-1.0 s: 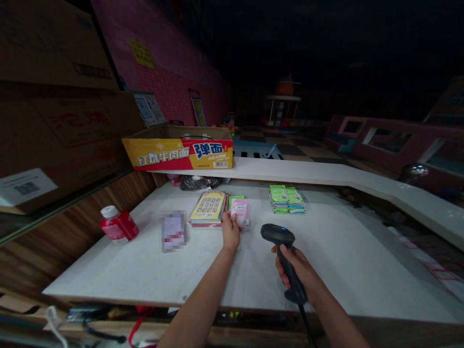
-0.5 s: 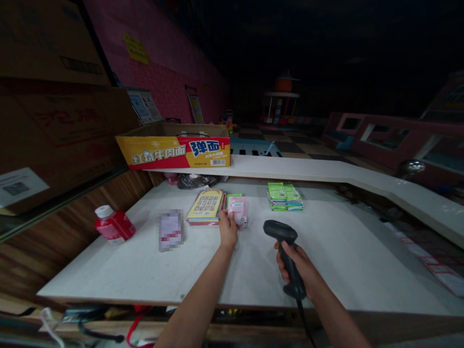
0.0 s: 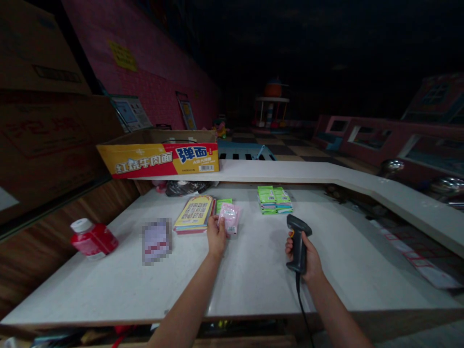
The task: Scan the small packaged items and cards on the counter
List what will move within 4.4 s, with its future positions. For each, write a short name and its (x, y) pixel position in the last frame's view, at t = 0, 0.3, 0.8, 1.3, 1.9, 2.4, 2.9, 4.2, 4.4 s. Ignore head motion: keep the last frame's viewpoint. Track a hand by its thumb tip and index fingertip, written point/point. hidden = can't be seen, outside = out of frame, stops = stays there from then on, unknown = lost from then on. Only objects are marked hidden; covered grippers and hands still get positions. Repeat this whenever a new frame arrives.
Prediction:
black barcode scanner: (299, 241) (298, 239) (297, 238) (297, 238) (297, 238) (298, 239) (299, 240) (276, 262) (275, 263)
pink packet: (230, 217) (246, 209) (277, 192) stops
silver-white packet: hidden (222, 222) (222, 222) (222, 222) (222, 222) (222, 222) (227, 217) (238, 221) (238, 221)
left hand: (223, 217)/(220, 219) (244, 213)/(238, 211) (277, 193)/(273, 193) (275, 191)/(274, 194) (278, 201)/(276, 194) (261, 208)/(261, 201) (231, 225)/(226, 220) (230, 220)/(232, 221) (230, 221)/(232, 220)
right hand: (298, 232)/(292, 234) (298, 230)/(292, 232) (297, 227)/(291, 231) (297, 226)/(290, 230) (297, 226)/(290, 231) (297, 229)/(291, 232) (298, 232)/(293, 234) (265, 264)/(269, 264) (264, 266)/(271, 269)

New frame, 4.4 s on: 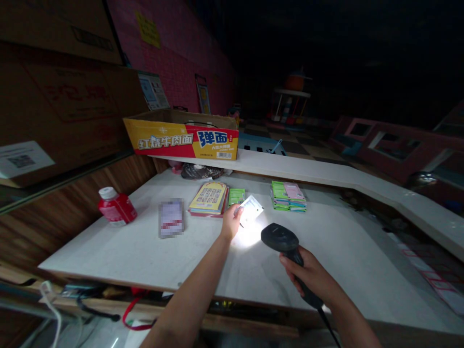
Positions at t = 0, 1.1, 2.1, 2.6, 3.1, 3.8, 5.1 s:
black barcode scanner: (290, 256) (310, 236) (308, 235) (307, 235) (307, 236) (308, 237) (283, 247)
silver-white packet: (250, 210) (252, 210) (285, 183) stops
left hand: (242, 209)/(243, 209) (245, 207)/(243, 210) (275, 188)/(273, 188) (276, 190)/(274, 191) (252, 198)/(246, 190) (243, 203)/(238, 195) (235, 204)/(236, 203)
right hand: (279, 257)/(284, 261) (312, 228)/(303, 230) (309, 224)/(300, 227) (309, 224)/(300, 227) (308, 226)/(300, 228) (308, 226)/(300, 229) (274, 238)/(273, 244)

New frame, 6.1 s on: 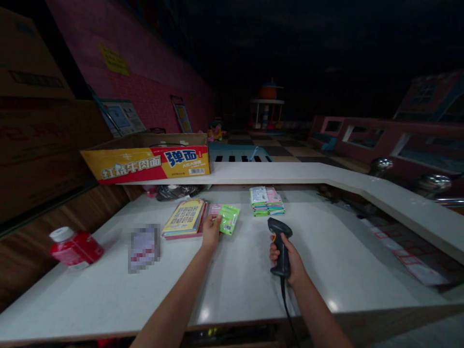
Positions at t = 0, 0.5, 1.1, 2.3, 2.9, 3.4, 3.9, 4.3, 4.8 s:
black barcode scanner: (281, 245) (282, 244) (281, 244) (282, 245) (282, 245) (271, 250) (258, 262) (266, 252) (279, 243)
green packet: (241, 210) (263, 195) (269, 193) stops
small pink packet: (215, 210) (215, 210) (215, 210) (221, 210) (224, 217) (222, 218) (222, 218) (221, 218) (228, 214)
right hand: (280, 233)/(274, 238) (279, 231)/(274, 237) (279, 229)/(273, 236) (280, 233)/(274, 238) (280, 234)/(274, 238) (265, 241)/(262, 246) (245, 257)/(251, 263) (260, 243)/(257, 248) (278, 231)/(270, 237)

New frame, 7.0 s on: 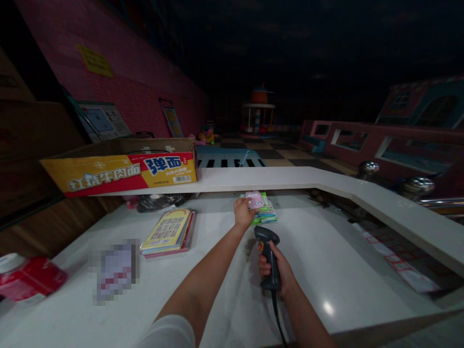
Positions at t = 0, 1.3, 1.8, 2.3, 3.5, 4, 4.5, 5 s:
black barcode scanner: (270, 255) (272, 261) (270, 259) (256, 282) (262, 275) (277, 266) (278, 264) (274, 264)
yellow sticker card: (167, 229) (158, 239) (202, 222) (208, 226) (208, 232) (218, 250) (225, 263) (247, 246)
left hand: (257, 210)/(252, 199) (156, 250)/(143, 246) (202, 243)/(200, 237) (203, 244)/(202, 242) (205, 243)/(203, 237) (207, 246)/(208, 238) (225, 277)/(227, 259) (245, 256)/(246, 242)
right hand: (268, 241)/(259, 248) (270, 250)/(264, 254) (267, 248)/(262, 254) (245, 273)/(247, 275) (255, 264)/(253, 268) (275, 255)/(269, 258) (276, 255)/(270, 258) (272, 253)/(266, 259)

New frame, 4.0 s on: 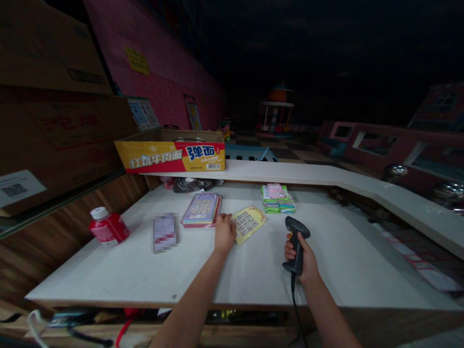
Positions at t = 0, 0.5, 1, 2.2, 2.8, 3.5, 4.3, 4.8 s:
black barcode scanner: (298, 243) (299, 241) (295, 240) (296, 244) (292, 245) (268, 260) (297, 248) (300, 248)
yellow sticker card: (246, 223) (254, 233) (271, 223) (267, 226) stops
purple sticker card: (201, 208) (201, 208) (201, 208) hidden (230, 207) (229, 210) (233, 208) (253, 223)
left hand: (234, 222)/(234, 216) (249, 248)/(251, 235) (265, 235)/(266, 224) unknown
right hand: (296, 233)/(290, 237) (298, 233)/(291, 236) (294, 231)/(287, 236) (293, 235)/(288, 239) (287, 236)/(282, 241) (259, 254)/(261, 260) (296, 238)/(289, 242) (301, 239)/(293, 243)

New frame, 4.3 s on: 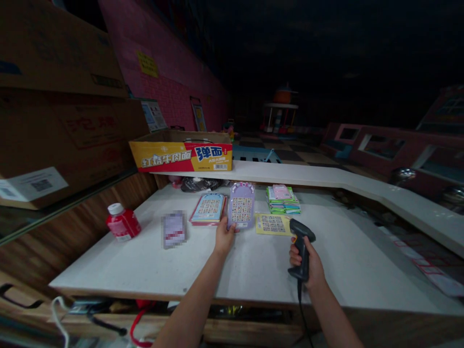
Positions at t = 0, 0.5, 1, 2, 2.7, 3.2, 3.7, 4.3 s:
black barcode scanner: (303, 246) (306, 247) (306, 247) (301, 249) (301, 249) (300, 250) (286, 249) (270, 258)
purple sticker card: (241, 206) (259, 221) (270, 221) (274, 223) stops
blue sticker card: (208, 207) (208, 207) (208, 207) (208, 207) (202, 210) (236, 208) stops
left hand: (238, 222)/(234, 219) (242, 213)/(237, 211) (255, 211)/(252, 213) (231, 215)/(231, 210) (199, 214)/(191, 212) (230, 223)/(229, 219) (229, 224)/(229, 221) (227, 227)/(229, 222)
right hand: (302, 237)/(295, 241) (307, 238)/(299, 242) (307, 236)/(300, 241) (299, 240)/(292, 244) (298, 241)/(292, 245) (297, 241)/(291, 244) (280, 240)/(279, 246) (261, 253)/(265, 261)

